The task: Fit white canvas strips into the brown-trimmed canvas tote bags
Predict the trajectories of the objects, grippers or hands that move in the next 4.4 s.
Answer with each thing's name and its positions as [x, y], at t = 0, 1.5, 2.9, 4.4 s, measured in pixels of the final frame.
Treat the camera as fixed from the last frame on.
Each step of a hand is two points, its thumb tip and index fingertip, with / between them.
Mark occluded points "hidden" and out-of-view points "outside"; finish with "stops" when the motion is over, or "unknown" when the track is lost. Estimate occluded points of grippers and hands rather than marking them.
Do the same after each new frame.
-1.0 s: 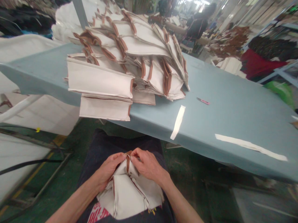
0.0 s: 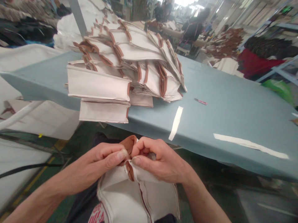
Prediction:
brown-trimmed white canvas tote bag: [135, 192] [127, 188] [123, 191] [119, 194]
left hand: [128, 157]/[119, 169] [122, 164]/[121, 175] [125, 161]/[120, 171] [118, 162]/[125, 167]
right hand: [132, 159]/[137, 162] [129, 165]/[134, 167] [131, 158]/[129, 162] [126, 170]/[137, 173]

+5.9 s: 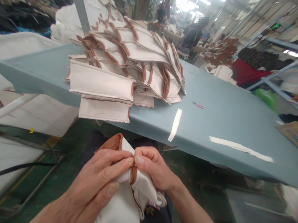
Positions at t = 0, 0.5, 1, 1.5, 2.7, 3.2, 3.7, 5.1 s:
brown-trimmed white canvas tote bag: [128, 189] [116, 193] [121, 185] [124, 184] hidden hidden [156, 161] [162, 154]
right hand: [133, 159]/[139, 172] [132, 167]/[135, 181] [133, 165]/[144, 173] [141, 158]/[142, 170] [179, 139]/[180, 131] [174, 134]/[171, 130] [178, 126]/[174, 132] [181, 130]/[172, 132]

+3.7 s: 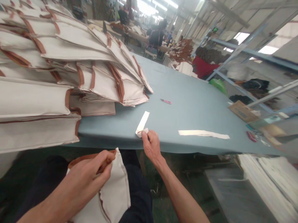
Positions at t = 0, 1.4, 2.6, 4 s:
brown-trimmed white canvas tote bag: [107, 192] [124, 173] [118, 179] [120, 178]
left hand: [111, 164]/[112, 167] [134, 142]/[135, 143] [128, 143]/[131, 139] [130, 145]/[135, 140]
right hand: [143, 132]/[141, 139] [144, 136]/[136, 140] [136, 136]/[138, 140] [142, 128]/[141, 137]

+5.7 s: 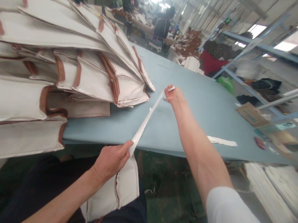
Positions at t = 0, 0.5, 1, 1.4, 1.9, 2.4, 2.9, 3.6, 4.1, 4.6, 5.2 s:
brown-trimmed white canvas tote bag: [115, 186] [114, 188] [107, 194] [81, 214] outside outside outside outside outside outside outside
white canvas strip: [150, 115] [171, 87] [140, 121] hidden outside [64, 197] outside hidden [92, 221] [78, 194] [60, 200]
white canvas strip: [138, 134] [139, 132] [123, 146] stops
left hand: [124, 150]/[131, 145] [125, 149]/[132, 143] [117, 154]/[119, 141] [89, 167]/[98, 153] [19, 210]/[51, 188] outside outside [54, 214]/[69, 215] [59, 208]/[67, 216] [61, 204]/[66, 213] [64, 211]/[66, 220]
right hand: [173, 80]/[171, 82] [185, 80]/[184, 82] [157, 91]/[157, 110] unknown

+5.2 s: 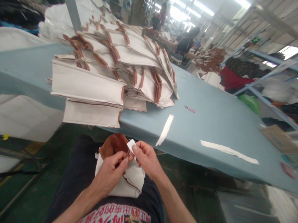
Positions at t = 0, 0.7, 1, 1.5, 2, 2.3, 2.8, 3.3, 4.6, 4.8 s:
white canvas strip: [134, 149] [133, 152] [133, 151] [131, 154] [131, 156] stops
left hand: [130, 159]/[128, 166] [130, 159]/[128, 167] [130, 160]/[129, 167] [130, 161]/[126, 171] [129, 163]/[126, 171] [129, 164]/[127, 173] stops
right hand: [132, 144]/[133, 155] [132, 145]/[132, 155] [132, 146]/[131, 155] [131, 149]/[131, 158] [129, 150]/[131, 159] [128, 151]/[130, 161] stops

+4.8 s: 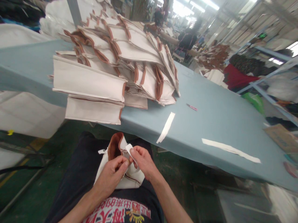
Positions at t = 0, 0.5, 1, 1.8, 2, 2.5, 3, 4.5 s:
white canvas strip: [131, 154] [131, 153] [131, 154] [129, 158] [129, 158] [129, 159] stops
right hand: [129, 147]/[131, 158] [129, 147]/[131, 158] [129, 149]/[131, 159] [128, 153]/[131, 163] [127, 153]/[130, 163] [126, 154]/[129, 164] stops

